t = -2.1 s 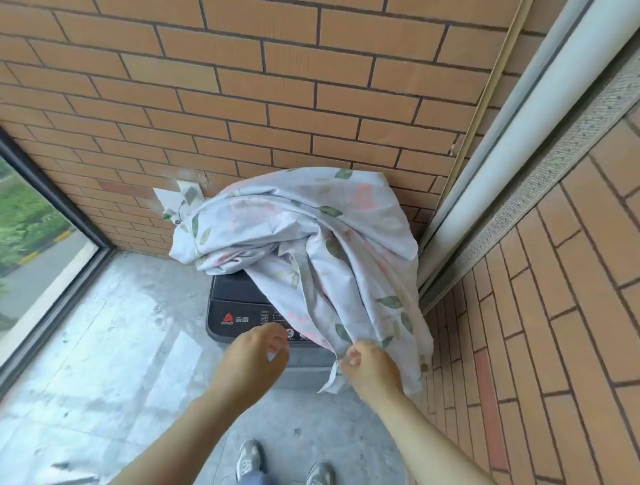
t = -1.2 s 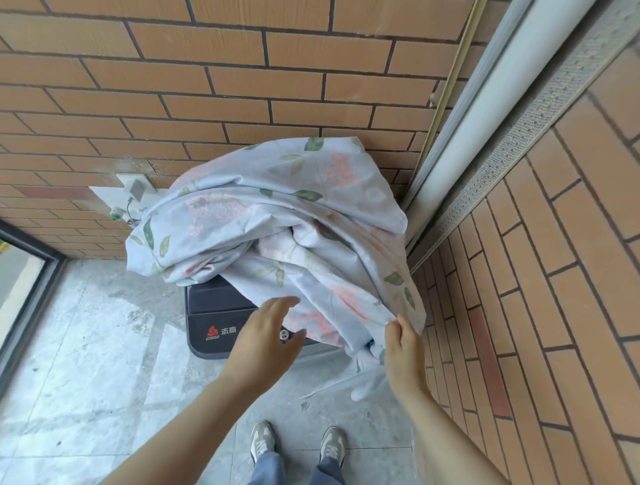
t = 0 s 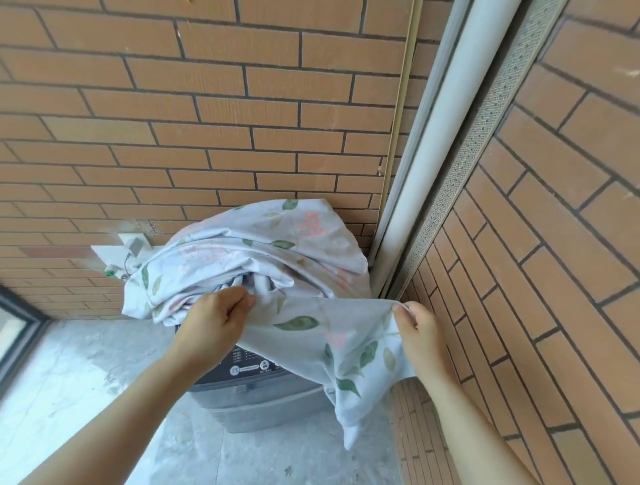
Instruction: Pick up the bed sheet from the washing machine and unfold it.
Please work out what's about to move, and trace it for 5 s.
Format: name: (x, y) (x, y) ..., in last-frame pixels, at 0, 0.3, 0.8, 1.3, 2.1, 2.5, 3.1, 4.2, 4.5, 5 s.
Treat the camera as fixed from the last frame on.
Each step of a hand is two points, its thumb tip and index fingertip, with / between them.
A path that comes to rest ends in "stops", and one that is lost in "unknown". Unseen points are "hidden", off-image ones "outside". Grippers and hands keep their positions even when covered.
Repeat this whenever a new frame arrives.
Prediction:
white floral bed sheet: (285, 290) (284, 328) outside hidden hidden hidden hidden hidden hidden hidden
left hand: (248, 295)/(232, 316) (201, 343)/(191, 372) outside unknown
right hand: (398, 308)/(408, 329) (369, 296)/(391, 316) (303, 392)/(350, 432) unknown

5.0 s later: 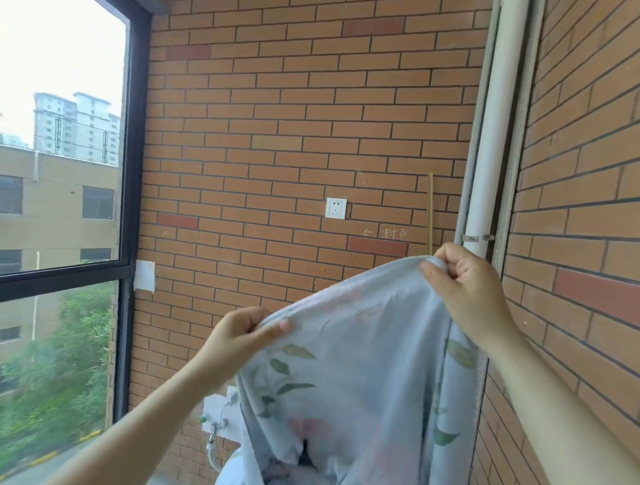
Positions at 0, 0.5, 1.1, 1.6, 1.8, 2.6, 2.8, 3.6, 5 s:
white floral bed sheet: (360, 380) (358, 379) (338, 398) (363, 386) (361, 373) (292, 340) (278, 336) (304, 356) (321, 395)
left hand: (295, 323)/(266, 343) (305, 282)/(307, 289) (314, 294)/(307, 315) (277, 351)/(280, 366) (253, 285)/(255, 306) (218, 188)/(213, 212) (213, 180)/(207, 204) (257, 235)/(241, 254) (242, 252)/(243, 269)
right hand: (422, 263)/(443, 282) (405, 282)/(413, 272) (347, 281)/(370, 299) (402, 237)/(427, 258) (428, 243)/(451, 261) (414, 200)/(437, 226) (414, 192)/(435, 217) (380, 254)/(392, 248) (412, 284)/(446, 314)

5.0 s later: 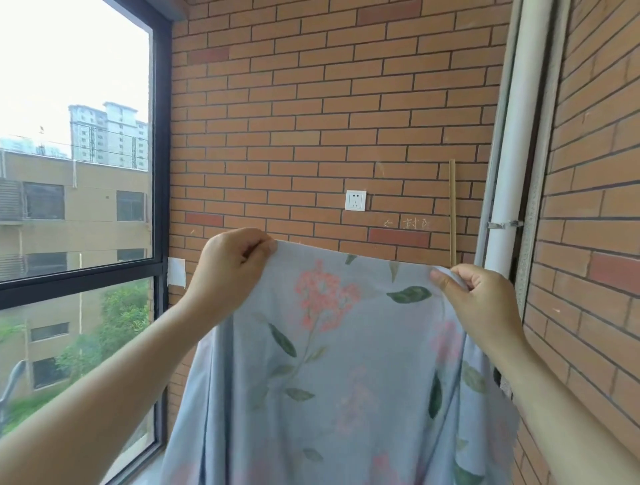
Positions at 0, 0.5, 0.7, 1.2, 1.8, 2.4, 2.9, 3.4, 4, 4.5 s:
white floral bed sheet: (345, 375) (352, 385) (354, 407) (356, 393) (336, 392) (330, 414) (335, 409) (320, 407) (314, 429) (322, 414)
left hand: (267, 242)/(269, 258) (302, 265)/(299, 284) (331, 286)/(330, 304) (283, 351)/(289, 358) (265, 280)/(267, 297) (303, 293)/(308, 308) (241, 348)/(249, 351) (263, 287)/(244, 311) (305, 308)/(285, 331) (242, 345)/(221, 367)
right hand: (433, 269)/(468, 298) (404, 283)/(409, 257) (341, 317)/(344, 319) (381, 259)/(412, 287) (424, 279)/(445, 307) (336, 305)/(353, 334) (373, 269)/(377, 292) (410, 294)/(410, 311) (328, 320)/(344, 348) (377, 285)/(374, 302)

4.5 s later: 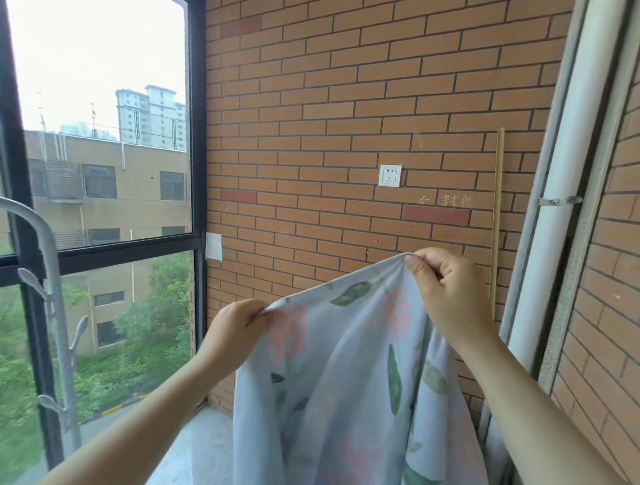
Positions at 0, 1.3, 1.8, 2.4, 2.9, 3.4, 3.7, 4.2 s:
white floral bed sheet: (350, 380) (330, 390) (316, 397) (309, 412) (319, 411) (304, 451) (370, 483) (419, 463)
left hand: (273, 311)/(253, 329) (293, 331)/(268, 337) (272, 298)/(248, 311) (307, 326)/(285, 332) (280, 310)/(261, 321) (285, 324)/(279, 328) (345, 372)/(346, 367) (441, 404)/(430, 414)
right hand: (411, 255)/(407, 274) (404, 274)/(417, 306) (423, 294)/(430, 318) (357, 317)/(380, 347) (366, 313)/(372, 327) (391, 288)/(378, 282) (403, 245)/(382, 245) (440, 233)/(419, 238)

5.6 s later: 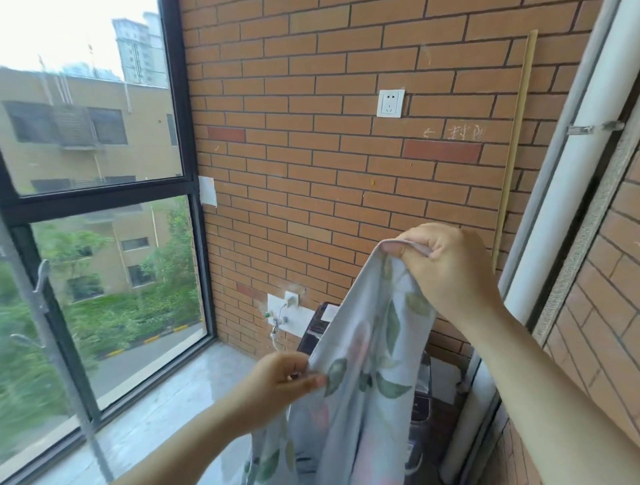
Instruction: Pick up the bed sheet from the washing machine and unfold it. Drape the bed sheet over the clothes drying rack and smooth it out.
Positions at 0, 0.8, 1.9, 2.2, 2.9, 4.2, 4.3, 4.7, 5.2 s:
white floral bed sheet: (360, 385) outside outside outside outside outside outside outside outside
left hand: (331, 376)/(303, 388) outside unknown
right hand: (380, 238)/(390, 253) (187, 159)/(194, 199) outside outside outside outside outside outside outside

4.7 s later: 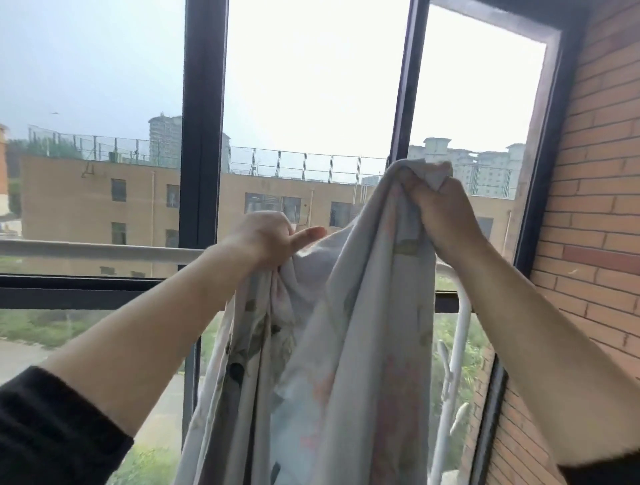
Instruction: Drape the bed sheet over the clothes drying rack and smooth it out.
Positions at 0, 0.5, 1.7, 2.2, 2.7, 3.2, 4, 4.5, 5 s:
white floral bed sheet: (325, 350) (315, 328) (319, 378) (325, 386) (337, 332) (328, 336) (339, 378) (350, 329) (354, 344)
left hand: (327, 231)/(276, 249) (332, 260)/(277, 252) (339, 256)/(338, 253) (334, 251)/(322, 254) (365, 253)/(303, 262) (370, 265)/(313, 262) (363, 261)/(304, 261) (359, 244)/(301, 253) (364, 255)/(309, 258)
right hand: (398, 168)/(388, 175) (343, 239)/(346, 243) (358, 372)/(368, 344) (391, 366)/(410, 399) (366, 168)/(360, 172) (390, 221)/(394, 232) (385, 349)/(389, 380) (397, 174)/(393, 191) (365, 235)/(391, 267)

